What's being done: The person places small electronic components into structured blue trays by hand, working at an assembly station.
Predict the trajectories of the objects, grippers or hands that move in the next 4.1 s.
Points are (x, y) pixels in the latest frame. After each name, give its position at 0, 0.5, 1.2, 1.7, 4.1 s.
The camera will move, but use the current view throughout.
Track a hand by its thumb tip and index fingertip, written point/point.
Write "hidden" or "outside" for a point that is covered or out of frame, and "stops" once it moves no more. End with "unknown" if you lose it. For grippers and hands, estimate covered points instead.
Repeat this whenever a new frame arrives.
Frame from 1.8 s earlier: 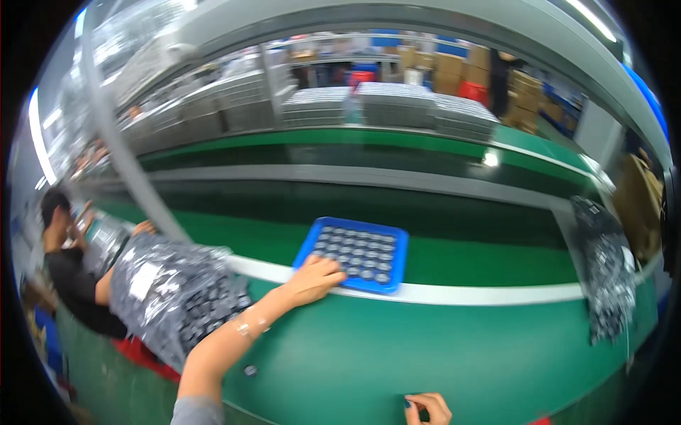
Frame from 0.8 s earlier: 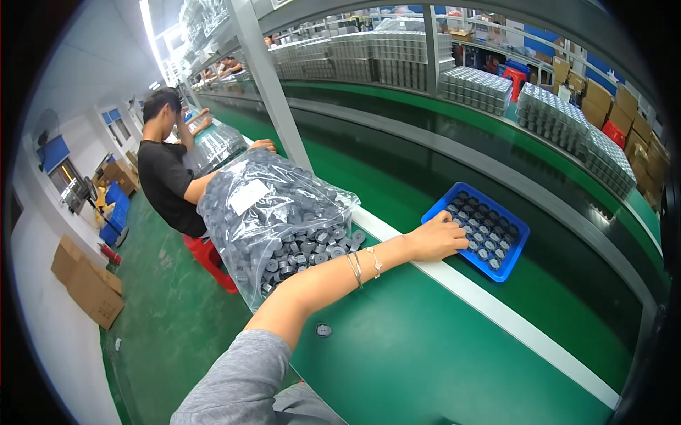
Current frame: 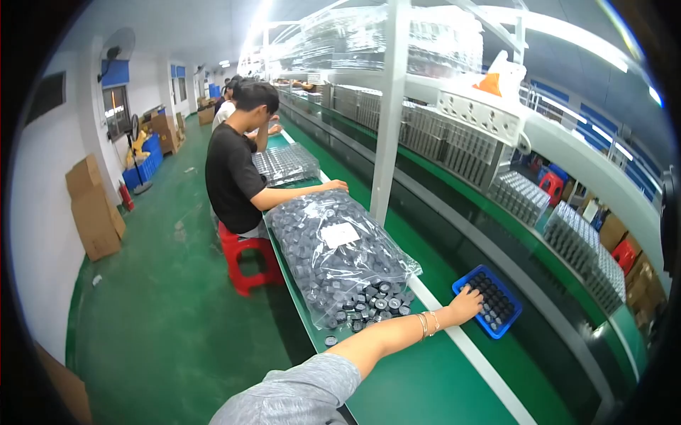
blue tray of components: (488, 301) (443, 217) stops
left hand: (471, 313)/(474, 308) (458, 347)/(476, 338) (447, 386)/(459, 389) (440, 387)/(453, 389) (440, 404)/(459, 404)

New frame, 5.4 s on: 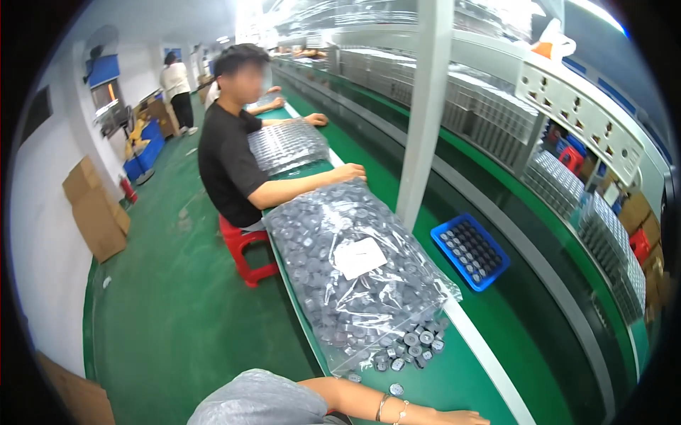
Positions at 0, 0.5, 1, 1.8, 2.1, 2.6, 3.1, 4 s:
left hand: outside outside outside (460, 424)/outside outside outside outside (463, 420)/(478, 422)

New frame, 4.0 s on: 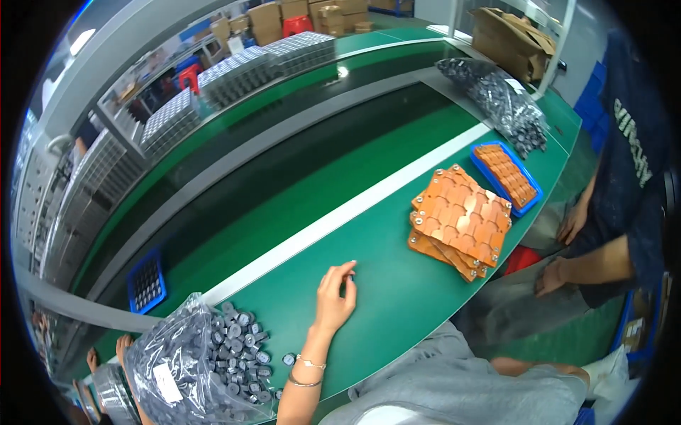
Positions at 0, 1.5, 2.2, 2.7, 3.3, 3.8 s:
orange slotted fixture plate: (463, 215) (467, 214) (345, 311) (333, 313) (352, 307) (359, 303)
left hand: (350, 280)/(354, 264) (345, 278)/(348, 261) (268, 277)/(250, 262) (234, 321)/(212, 310) (218, 322)/(206, 308) (243, 339)/(228, 323)
right hand: (482, 341)/(476, 338) (501, 233)/(500, 224) (383, 315)/(387, 279) (350, 318)/(344, 302) (358, 341)/(343, 323) (363, 352)/(348, 326)

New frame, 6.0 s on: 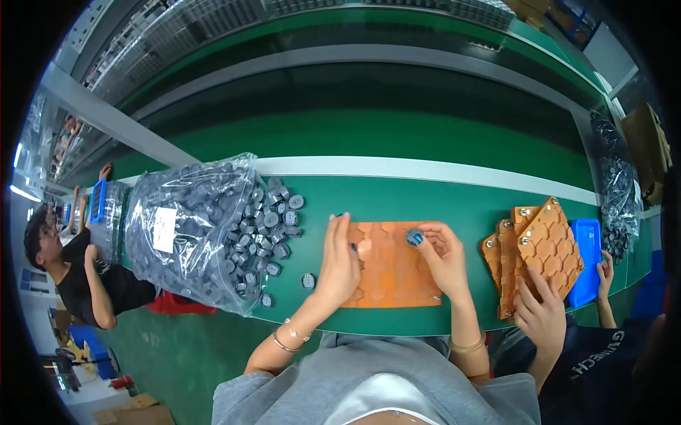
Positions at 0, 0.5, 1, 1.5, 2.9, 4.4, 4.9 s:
small gray round component: (309, 280) (309, 280) (321, 275) (350, 254) (375, 249) stops
small gray round component: (414, 237) (414, 238) (397, 247) (404, 241) (397, 246) stops
left hand: (350, 251)/(345, 218) (291, 279)/(288, 255) (323, 285)/(326, 263) (349, 264)/(350, 241) (372, 258)/(380, 241) (314, 231)/(311, 204) (333, 240)/(328, 232)
right hand: (417, 239)/(417, 229) (424, 238)/(415, 226) (402, 246)/(400, 237) (408, 242)/(411, 237) (392, 256)/(395, 238) (428, 245)/(428, 210) (374, 243)/(366, 220)

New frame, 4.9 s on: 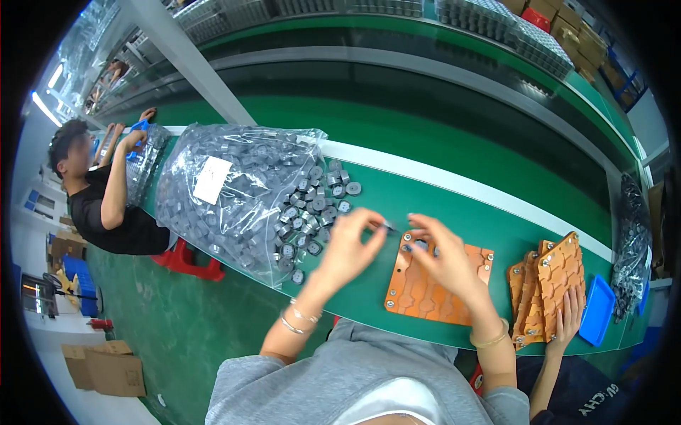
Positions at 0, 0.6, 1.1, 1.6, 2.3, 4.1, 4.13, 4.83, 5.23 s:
small gray round component: (387, 226) (458, 268) (480, 265) (442, 269) (402, 272) (400, 278) stops
small gray round component: hidden hidden (374, 224) (405, 281) (381, 271) (377, 277) stops
small gray round component: hidden hidden hidden hidden hidden hidden hidden (360, 210) (375, 246)
left hand: (380, 232)/(377, 223) (351, 226)/(357, 216) (375, 229)/(374, 221) (401, 278)/(400, 272) (379, 283)/(383, 264) (375, 282)/(377, 262) (369, 280)/(371, 260) (332, 227)/(335, 204) (336, 235)/(334, 224)
right hand: (418, 243)/(417, 219) (458, 271)/(456, 255) (480, 268)/(483, 258) (444, 275)/(445, 263) (407, 273)/(408, 264) (416, 275)/(421, 266) (419, 271)/(423, 263) (372, 217)/(363, 210) (400, 220)/(391, 212)

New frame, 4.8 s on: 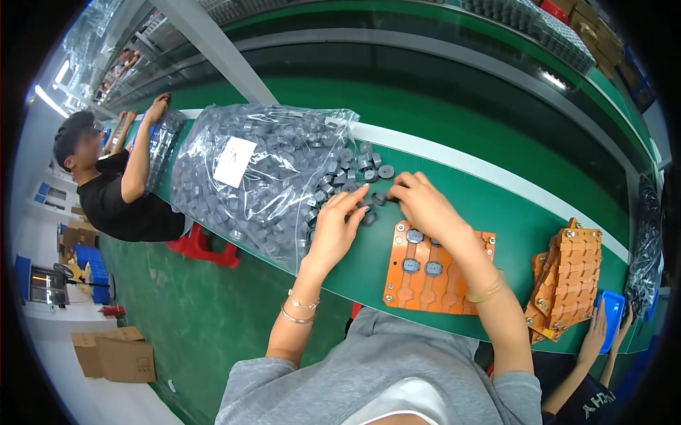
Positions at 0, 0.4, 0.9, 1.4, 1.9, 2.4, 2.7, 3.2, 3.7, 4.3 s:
small gray round component: (392, 195) (407, 234) (426, 288) (426, 297) stops
small gray round component: hidden (368, 213) (360, 211) (365, 230) (407, 298) (405, 296) (406, 296) (406, 297) (402, 293) (402, 293)
small gray round component: hidden hidden hidden (378, 216) (378, 216) (378, 216) (378, 216) (378, 216) (378, 216) (460, 205)
left hand: (362, 212)/(366, 189) (365, 221)/(364, 209) (358, 217)/(359, 202) (375, 241)/(372, 226) (395, 313)/(408, 297) (396, 308)/(408, 289) (396, 309)/(409, 291) (394, 309)/(409, 292) (383, 278)/(393, 259) (364, 230)/(368, 212)
right hand: (402, 203)/(393, 196) (431, 207)/(422, 199) (426, 298)/(422, 283) (427, 313)/(426, 304) (424, 312)/(428, 293) (424, 309)/(429, 291) (426, 310)/(429, 290) (427, 310)/(430, 292) (427, 296)/(430, 274) (448, 214)/(450, 198)

